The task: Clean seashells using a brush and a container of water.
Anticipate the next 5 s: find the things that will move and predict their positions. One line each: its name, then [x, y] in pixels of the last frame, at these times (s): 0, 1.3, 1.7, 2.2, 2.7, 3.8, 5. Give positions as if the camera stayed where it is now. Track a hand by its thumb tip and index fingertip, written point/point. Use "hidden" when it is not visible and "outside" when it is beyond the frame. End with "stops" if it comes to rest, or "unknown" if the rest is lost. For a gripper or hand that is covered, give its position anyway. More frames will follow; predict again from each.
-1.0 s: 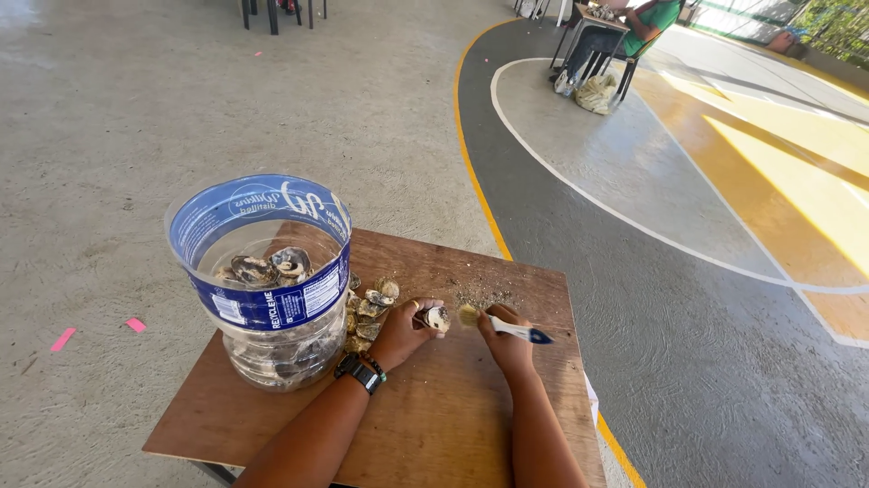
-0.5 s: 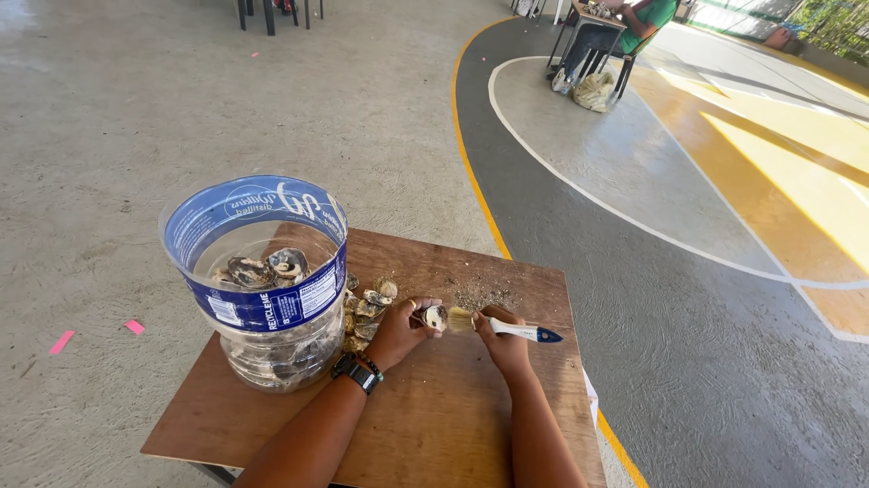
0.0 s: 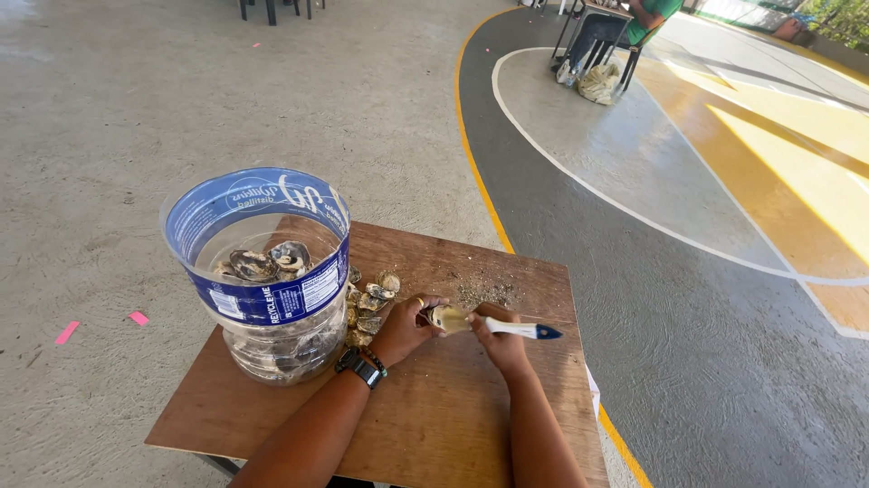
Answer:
left hand: [447, 335]/[448, 302] [446, 338]/[443, 305] [447, 337]/[448, 306] [448, 338]/[448, 306] [446, 340]/[448, 307] [447, 336]/[446, 303] [442, 322]/[439, 287]
right hand: [471, 312]/[473, 323] [468, 312]/[467, 321] [484, 304]/[485, 317] [465, 313]/[465, 319] [458, 317]/[464, 322] [479, 304]/[483, 314] [478, 303]/[485, 310]

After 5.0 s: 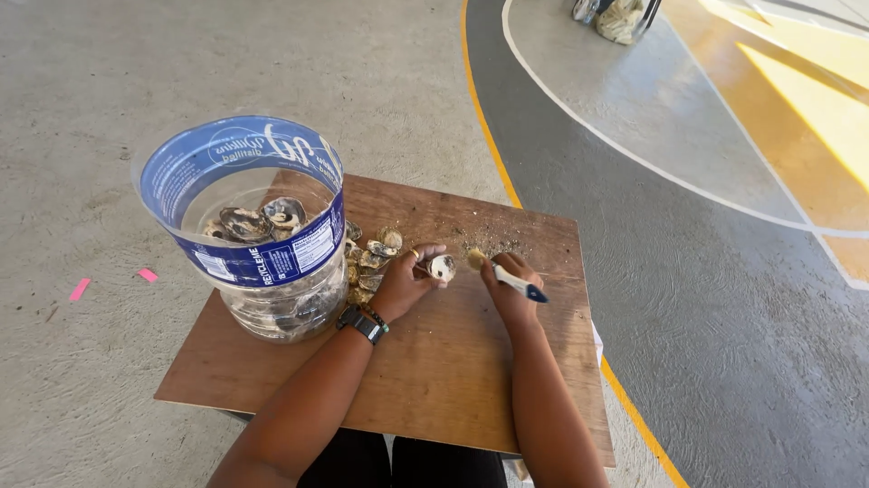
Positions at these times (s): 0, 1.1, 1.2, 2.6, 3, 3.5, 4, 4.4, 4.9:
white paintbrush with blue tip: [505, 275] [483, 289] [491, 290] [495, 288] [504, 287] [507, 287] [495, 290] [485, 296] [481, 297]
left hand: [447, 283]/[444, 247] [449, 285]/[443, 254] [446, 283]/[444, 253] [444, 280]/[440, 253] [448, 283]/[444, 258] [447, 286]/[446, 259] [429, 257]/[431, 265] [422, 250]/[435, 269] [431, 257]/[438, 273]
right hand: [484, 264]/[491, 271] [461, 278]/[471, 276] [465, 281]/[474, 283] [465, 274]/[472, 278] [476, 267]/[478, 275] [478, 264]/[481, 266] [469, 270]/[472, 270] [465, 270]/[466, 273] [462, 271]/[464, 273]

